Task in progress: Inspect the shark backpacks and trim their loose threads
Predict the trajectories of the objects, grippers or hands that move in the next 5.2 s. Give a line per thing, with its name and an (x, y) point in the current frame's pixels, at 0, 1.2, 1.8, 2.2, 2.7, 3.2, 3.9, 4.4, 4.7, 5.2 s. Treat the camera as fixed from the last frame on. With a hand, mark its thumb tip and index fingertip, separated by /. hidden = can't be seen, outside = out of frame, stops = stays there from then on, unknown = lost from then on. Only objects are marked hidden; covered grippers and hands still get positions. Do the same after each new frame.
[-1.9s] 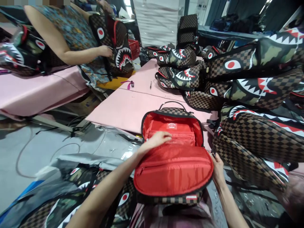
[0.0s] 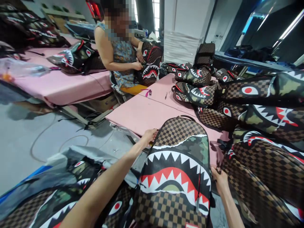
checkered camo shark backpack: (176, 172) (176, 171) (177, 168) (170, 173) (188, 186) (188, 188) (183, 177) (179, 175) (179, 174) (178, 173)
small black thread snips: (218, 170) (176, 190) (175, 192) (184, 199) (227, 194) (199, 202) (202, 224) outside outside outside
left hand: (158, 131)/(157, 135) (153, 149)/(154, 151) (164, 124)/(161, 126) (148, 157)/(142, 163) (197, 167)/(193, 172) (187, 184)/(206, 162) (174, 222)/(175, 205) (159, 211)/(164, 217) (160, 210)/(165, 213) (169, 201)/(172, 220)
right hand: (211, 167)/(211, 166) (170, 186)/(167, 189) (169, 190)/(165, 190) (178, 195)/(174, 195) (216, 187)/(209, 181) (196, 212)/(202, 208) (197, 214)/(195, 218) (186, 227)/(183, 227) (185, 227)/outside outside

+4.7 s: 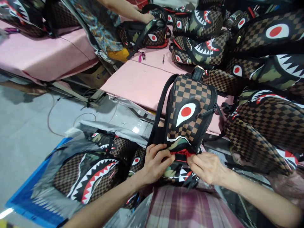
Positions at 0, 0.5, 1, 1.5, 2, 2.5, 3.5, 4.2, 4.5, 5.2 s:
checkered camo shark backpack: (185, 130) (184, 130) (189, 131) (186, 130) (187, 132) (187, 131) (186, 133) (187, 137) (187, 137) (185, 133)
small black thread snips: (194, 177) (192, 177) (200, 164) (185, 155) (187, 153) (187, 151) (182, 151) (186, 142) (186, 144) (194, 146)
left hand: (170, 156)/(175, 158) (178, 150)/(181, 162) unknown
right hand: (193, 165)/(191, 167) (192, 166)/(192, 167) (197, 163)/(192, 150) (191, 154)/(191, 156) (192, 153)/(189, 154) (192, 152)/(188, 151) (178, 153)/(180, 157) (179, 146)/(179, 151) (176, 147)/(175, 152) (189, 148)/(189, 154)

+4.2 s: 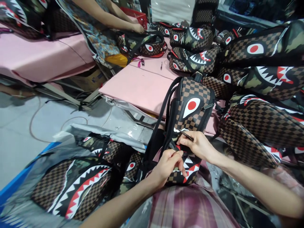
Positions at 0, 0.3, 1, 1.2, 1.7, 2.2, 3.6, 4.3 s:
checkered camo shark backpack: (187, 131) (187, 131) (185, 128) (188, 129) (187, 125) stops
small black thread snips: (187, 136) (187, 137) (194, 139) (185, 144) (192, 132) (180, 147) (236, 151) (198, 159)
left hand: (185, 151)/(183, 170) (184, 153)/(182, 169) (184, 150)/(181, 168) (184, 153)/(182, 169) (182, 151)/(180, 167) (183, 150)/(181, 167) (183, 149)/(179, 164) (180, 144)/(181, 146)
right hand: (180, 140)/(181, 144) (178, 140)/(177, 144) (189, 141)/(190, 147) (184, 148)/(187, 150) (185, 138)/(188, 144) (186, 145)/(180, 148) (228, 151)/(229, 161) (203, 157)/(193, 156)

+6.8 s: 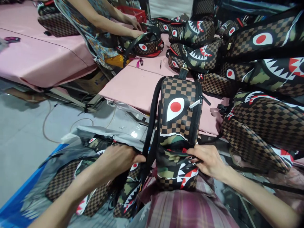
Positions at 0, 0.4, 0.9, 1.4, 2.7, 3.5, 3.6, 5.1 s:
small black thread snips: (195, 161) (191, 166) (194, 164) (193, 162) (196, 149) (190, 161) (193, 162) (191, 161)
right hand: (194, 157)/(187, 154) (192, 163)/(185, 162) (196, 159)/(187, 160) (195, 158)/(189, 161) (199, 152)/(200, 147) (191, 156)/(184, 154) (192, 156)/(185, 156) (190, 156)/(185, 148)

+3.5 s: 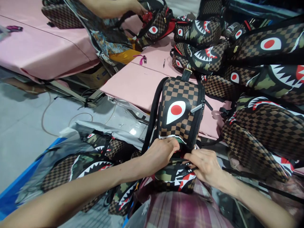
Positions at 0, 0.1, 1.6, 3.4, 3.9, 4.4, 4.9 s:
checkered camo shark backpack: (178, 134) (180, 134) (178, 134) (163, 143) (182, 143) (180, 147) (195, 145)
small black thread snips: (191, 166) (194, 167) (192, 166) (206, 130) (206, 179) (184, 150) (204, 162)
right hand: (191, 160)/(185, 158) (193, 161)/(186, 160) (190, 161)/(186, 152) (201, 130)/(194, 127) (209, 173)/(192, 164) (187, 149)/(177, 140) (198, 162)/(200, 166)

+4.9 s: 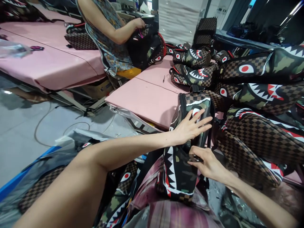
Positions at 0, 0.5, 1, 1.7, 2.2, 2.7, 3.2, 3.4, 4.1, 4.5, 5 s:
checkered camo shark backpack: (188, 146) (197, 144) (194, 140) (203, 139) (194, 141) (197, 149) (222, 112) (218, 109) (204, 106) (202, 98) (235, 102)
small black thread snips: (196, 159) (206, 181) (210, 186) (217, 192) (202, 166) (206, 171) (249, 165) (278, 136) (277, 95) (244, 115) (279, 126)
left hand: (195, 132)/(211, 126) (185, 164)/(186, 159) (184, 164)/(183, 170) (187, 165)/(194, 167) (178, 149)/(178, 145) (202, 111)/(197, 109) (207, 122)/(205, 120) (200, 119)/(198, 119) (183, 96)/(183, 96) (182, 59)/(176, 65) (222, 65)/(235, 42)
right hand: (190, 159)/(192, 163) (204, 170)/(197, 172) (200, 177)/(195, 178) (215, 178)/(208, 176) (206, 162)/(199, 158) (210, 171)/(202, 166) (238, 151)/(233, 150) (262, 128)/(261, 122) (269, 90)/(271, 80) (237, 111)/(253, 93) (265, 114)/(261, 110)

